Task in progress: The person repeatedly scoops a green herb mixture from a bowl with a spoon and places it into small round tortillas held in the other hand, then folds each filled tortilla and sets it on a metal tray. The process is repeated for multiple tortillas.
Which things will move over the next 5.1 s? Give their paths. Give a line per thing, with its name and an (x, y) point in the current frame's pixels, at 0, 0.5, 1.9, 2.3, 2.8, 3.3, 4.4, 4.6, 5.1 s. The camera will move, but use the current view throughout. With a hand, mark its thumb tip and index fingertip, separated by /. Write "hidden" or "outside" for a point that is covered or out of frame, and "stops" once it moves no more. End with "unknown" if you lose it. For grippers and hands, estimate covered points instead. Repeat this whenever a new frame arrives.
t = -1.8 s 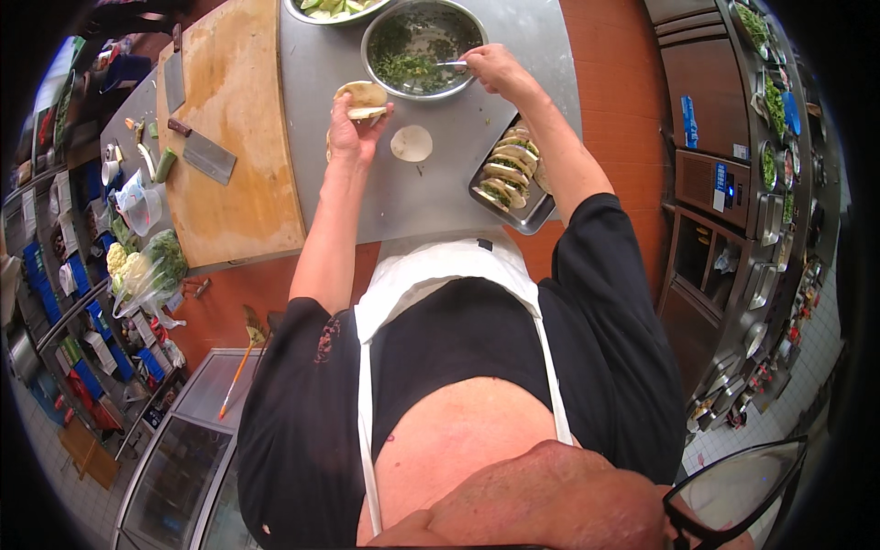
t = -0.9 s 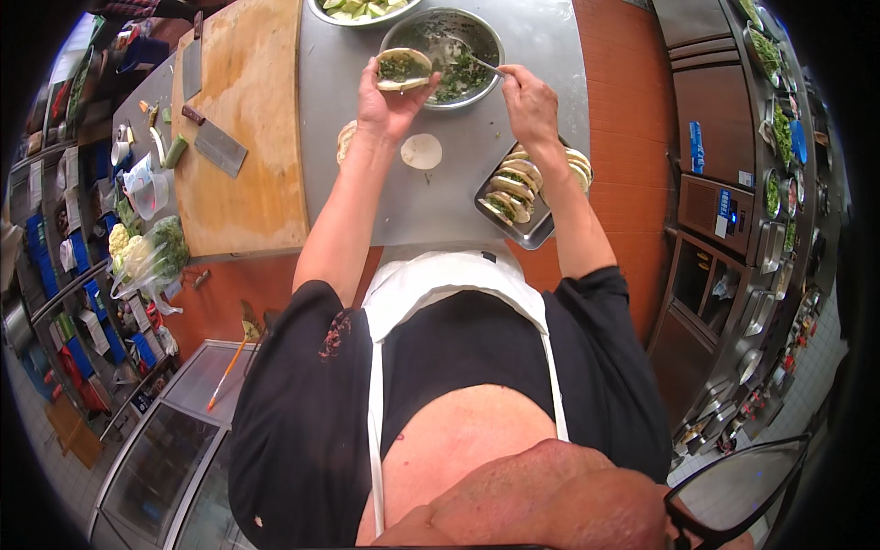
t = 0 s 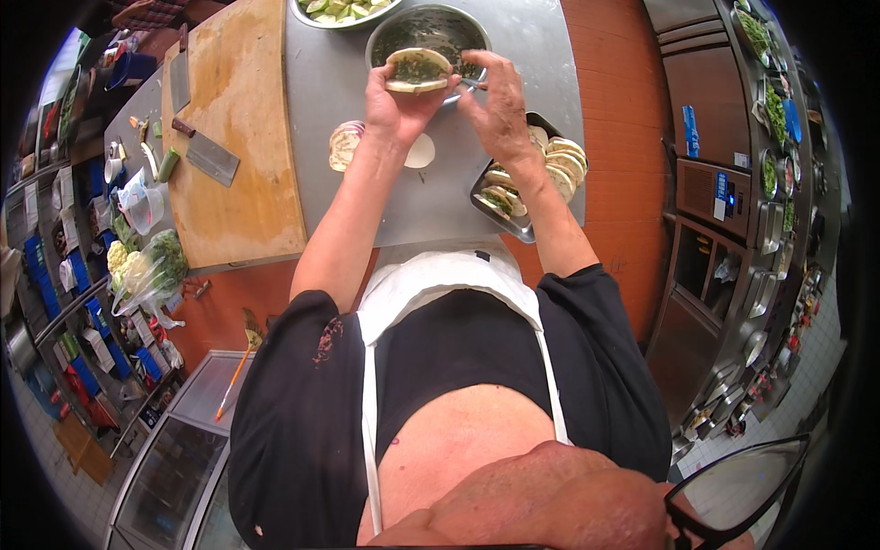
pale round tortilla-like slice: (418, 70) (449, 56) (432, 44) (428, 39) (418, 51) (432, 46) (538, 202) stops
left hand: (392, 65)/(426, 53) (439, 71)/(428, 38) (419, 64)/(417, 41) (416, 66)/(419, 46) (413, 68)/(410, 52) (415, 55)/(414, 34) (394, 169)/(390, 164) (388, 150)/(401, 154) (399, 142)/(410, 130)
right hand: (460, 90)/(459, 59) (452, 68)/(455, 43) (440, 59)/(436, 44) (438, 59)/(435, 42) (427, 64)/(427, 48) (430, 49)/(428, 33) (465, 158)/(465, 138) (405, 156)/(409, 138) (427, 143)/(424, 133)

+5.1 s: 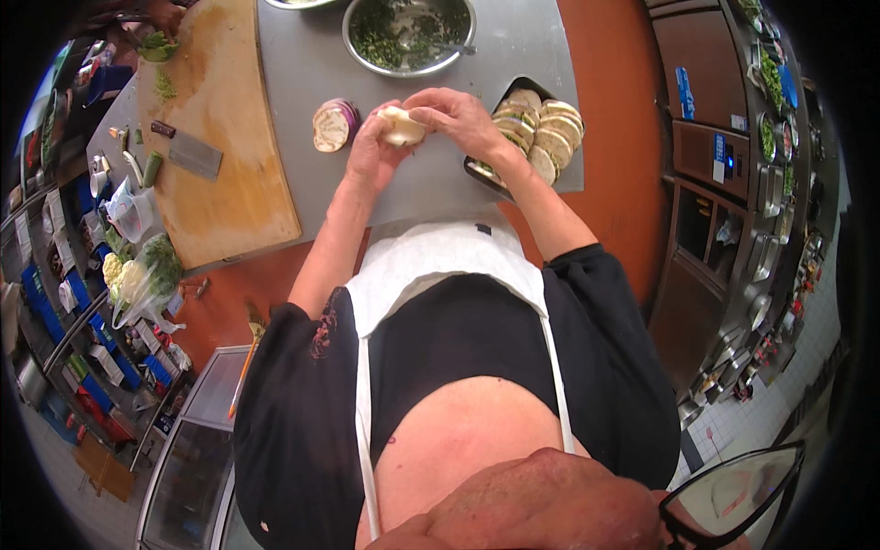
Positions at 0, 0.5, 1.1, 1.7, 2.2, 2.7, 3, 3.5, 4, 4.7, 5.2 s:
metal spoon: (451, 48) (424, 31) (416, 47) (432, 2) (424, 23) (441, 11) (441, 31) (435, 48) stops
pale round tortilla-like slice: (401, 126) (351, 94) (350, 72) (375, 26) (388, 19) (382, 26) (388, 30) (401, 22) (416, 19) stops
left hand: (385, 115)/(395, 102) (345, 91)/(342, 82) (340, 64)/(344, 65) (351, 20)/(366, 19) (358, 15)/(387, 11) (361, 24)/(385, 16) (365, 25)/(388, 16) (372, 23)/(404, 10) (371, 15)/(413, 8) (408, 32)/(420, 9) (412, 34)/(409, 12)
right hand: (414, 114)/(410, 104) (439, 32)/(439, 32) (425, 40)/(421, 40) (471, 18)/(463, 8) (462, 49)/(445, 27) (479, 43)/(466, 23) (447, 43)/(450, 35) (452, 39)/(437, 16) (425, 33)/(433, 2) (434, 28)/(433, 9) (427, 29)/(424, 12)

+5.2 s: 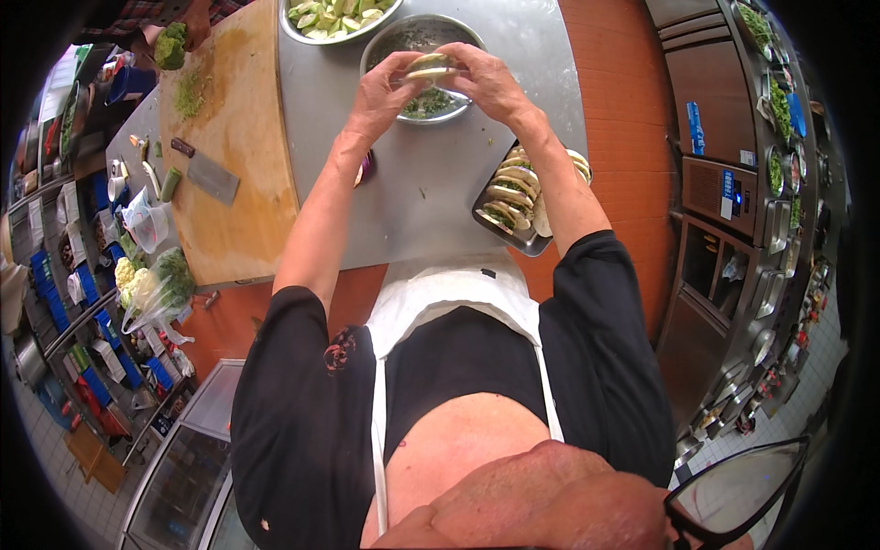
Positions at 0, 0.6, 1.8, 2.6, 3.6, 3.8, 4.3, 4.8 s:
metal spoon: (450, 94) (450, 94) (450, 94) (450, 94) (450, 94) (450, 94) (429, 86) (439, 42)
pale round tortilla-like slice: (430, 66) (419, 70) (553, 235) (528, 220) (524, 238) stops
purple-edged round slice: (363, 166) (363, 166) (363, 166) (363, 166) (381, 159) (398, 152) (373, 168) (361, 137)
left hand: (427, 81)/(424, 56) (418, 78)/(419, 60) (356, 183)/(356, 169) (339, 181)/(329, 181) (365, 154)/(382, 147) (374, 146)/(390, 139) (354, 153)/(364, 136) (339, 133)/(356, 116)
right hand: (441, 75)/(438, 57) (427, 73)/(427, 58) (566, 224)/(575, 217) (524, 207)/(533, 197) (400, 172)/(395, 159) (419, 160)/(411, 152) (438, 95)/(442, 87) (455, 51)/(453, 49)

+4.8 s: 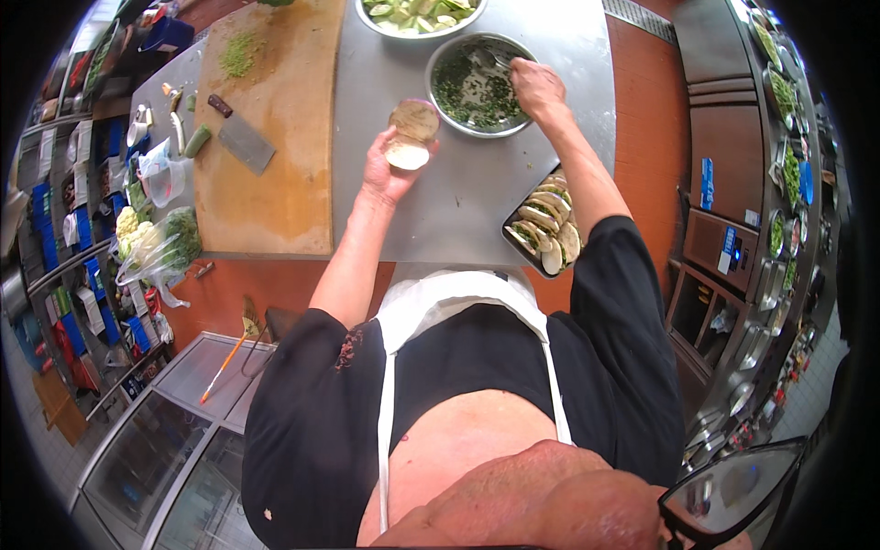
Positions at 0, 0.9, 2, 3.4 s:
metal spoon: (499, 62) (482, 99) (515, 73) hidden
purple-edged round slice: (411, 135) (408, 115) (461, 73) (481, 102)
left hand: (393, 127)/(410, 114) (390, 106)/(406, 94) (434, 57)/(459, 42) (450, 74)/(484, 76)
right hand: (513, 74)/(510, 72) (488, 101)/(485, 99) (548, 109)/(544, 95) (517, 141)/(502, 115)

